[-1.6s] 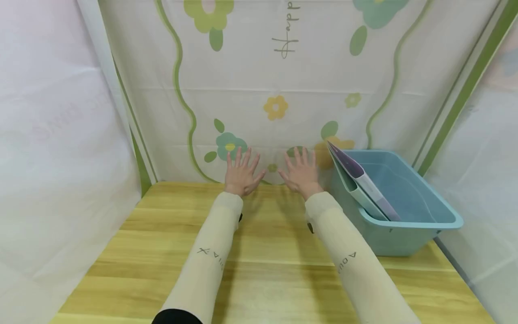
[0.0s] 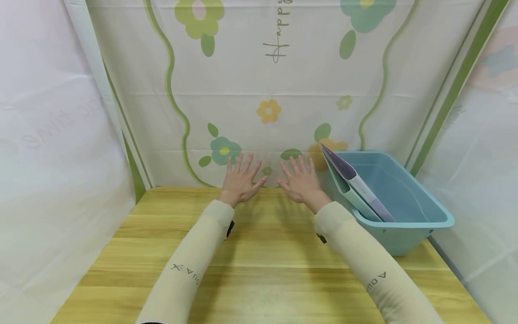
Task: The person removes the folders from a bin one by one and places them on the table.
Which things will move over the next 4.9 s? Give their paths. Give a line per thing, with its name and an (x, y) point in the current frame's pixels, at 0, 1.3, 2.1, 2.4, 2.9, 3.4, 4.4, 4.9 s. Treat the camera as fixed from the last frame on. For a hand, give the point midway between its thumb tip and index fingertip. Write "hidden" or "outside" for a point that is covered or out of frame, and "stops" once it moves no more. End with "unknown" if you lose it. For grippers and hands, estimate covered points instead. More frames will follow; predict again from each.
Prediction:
right hand: (280, 172) (282, 178) (283, 183) (283, 183) (284, 185) (286, 191) (294, 194) (299, 198)

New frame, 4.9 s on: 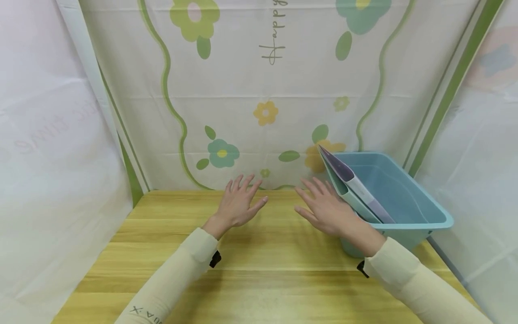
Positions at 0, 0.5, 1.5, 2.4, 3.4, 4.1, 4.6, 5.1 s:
left hand: (264, 189) (267, 188) (269, 189) (274, 189) (283, 187) (296, 181) (304, 179) (315, 176)
right hand: (297, 200) (299, 205) (302, 216) (314, 228) (345, 235) (376, 220) (387, 217) (394, 218)

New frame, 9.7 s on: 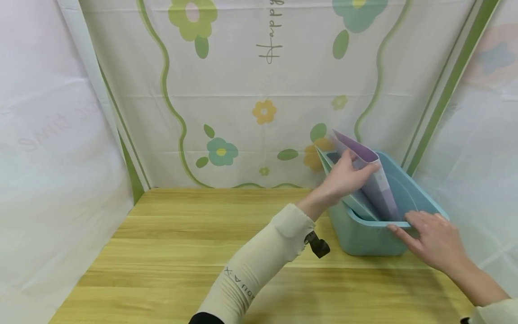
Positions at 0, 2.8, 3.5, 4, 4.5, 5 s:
purple folder: (375, 177) (374, 182) (368, 177) (364, 171) (361, 168) hidden
left hand: (373, 159) (375, 161) (367, 158) (356, 157) (346, 155) unknown

